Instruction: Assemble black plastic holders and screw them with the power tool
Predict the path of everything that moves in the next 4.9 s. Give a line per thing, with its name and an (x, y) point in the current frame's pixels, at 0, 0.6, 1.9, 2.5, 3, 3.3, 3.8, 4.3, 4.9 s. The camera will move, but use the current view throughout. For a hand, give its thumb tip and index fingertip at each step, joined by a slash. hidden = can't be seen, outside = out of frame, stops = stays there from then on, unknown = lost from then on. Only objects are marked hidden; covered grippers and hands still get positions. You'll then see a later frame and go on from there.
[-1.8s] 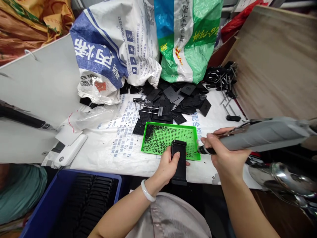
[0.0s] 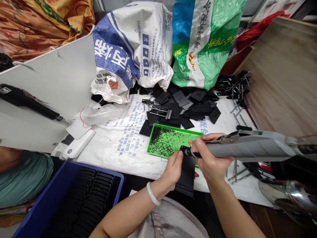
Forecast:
grey electric screwdriver: (243, 147) (245, 149) (211, 124) (232, 123) (218, 132) (210, 137) (246, 124) (211, 121) (210, 122)
assembled black plastic holder: (187, 173) (186, 173) (160, 148) (172, 141) (172, 141) (172, 142) (175, 144) (162, 136) (162, 137)
left hand: (184, 150)/(188, 151) (188, 155)/(189, 154) (153, 135)/(166, 137) (162, 127)/(177, 133) (162, 129)/(174, 134) (164, 129)/(173, 134) (168, 126)/(184, 132) (152, 124)/(166, 126) (153, 125)/(165, 127)
right hand: (197, 139)/(207, 139) (196, 141)/(207, 140) (187, 124)/(194, 123) (192, 123)/(201, 123) (183, 132)/(192, 134) (177, 136)/(187, 138) (205, 123)/(218, 122) (186, 121)/(192, 122) (186, 121)/(192, 122)

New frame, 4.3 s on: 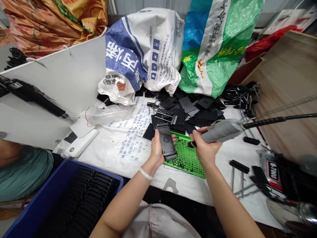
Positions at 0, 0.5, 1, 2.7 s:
grey electric screwdriver: (220, 132) (218, 132) (226, 133) (221, 152)
assembled black plastic holder: (167, 141) (167, 143) (178, 148) (178, 146)
left hand: (157, 128)/(171, 132) (158, 130)/(170, 133) (172, 132)/(184, 139) (172, 136)/(184, 142)
right hand: (193, 129)/(199, 130) (193, 129)/(199, 130) (197, 129)/(206, 132) (182, 144)/(190, 148)

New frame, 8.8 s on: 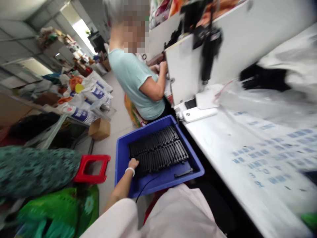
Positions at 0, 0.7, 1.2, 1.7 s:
left hand: (140, 155)/(138, 154) outside outside outside

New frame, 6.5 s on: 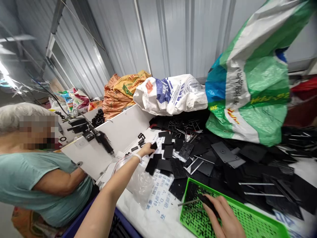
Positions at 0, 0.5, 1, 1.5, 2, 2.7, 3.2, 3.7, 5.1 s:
black grooved plastic plate: (154, 146) (211, 233) outside outside outside outside outside outside (202, 224)
black clamp with two metal rods: hidden (241, 206) outside outside outside outside outside outside (199, 194)
left hand: (158, 148)/(156, 145) (203, 207)/(223, 224) outside outside outside outside outside outside (202, 210)/(202, 200)

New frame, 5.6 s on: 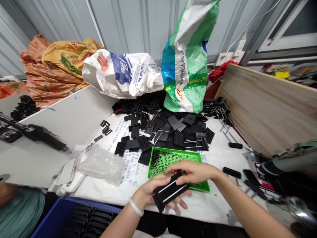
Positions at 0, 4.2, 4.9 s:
black grooved plastic plate: (171, 191) (181, 198) (185, 173)
black clamp with two metal rods: (158, 200) hidden (186, 190)
black clamp with two metal rods: hidden (214, 137) (220, 150)
left hand: (167, 171)/(183, 178) (173, 184)/(187, 185) (185, 162)/(185, 161)
right hand: (177, 169)/(169, 165) (210, 141)/(212, 140) (220, 141)/(206, 142)

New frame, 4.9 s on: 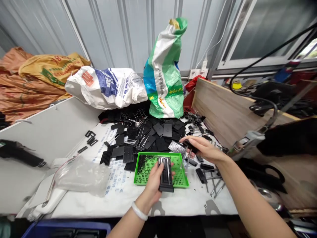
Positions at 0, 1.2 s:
black grooved plastic plate: (165, 173) (175, 199)
black clamp with two metal rods: (166, 188) (173, 220)
black clamp with two metal rods: (190, 147) (177, 175)
left hand: (164, 162)/(166, 161) (175, 178)/(178, 181)
right hand: (188, 140)/(180, 143) (176, 174)/(170, 172)

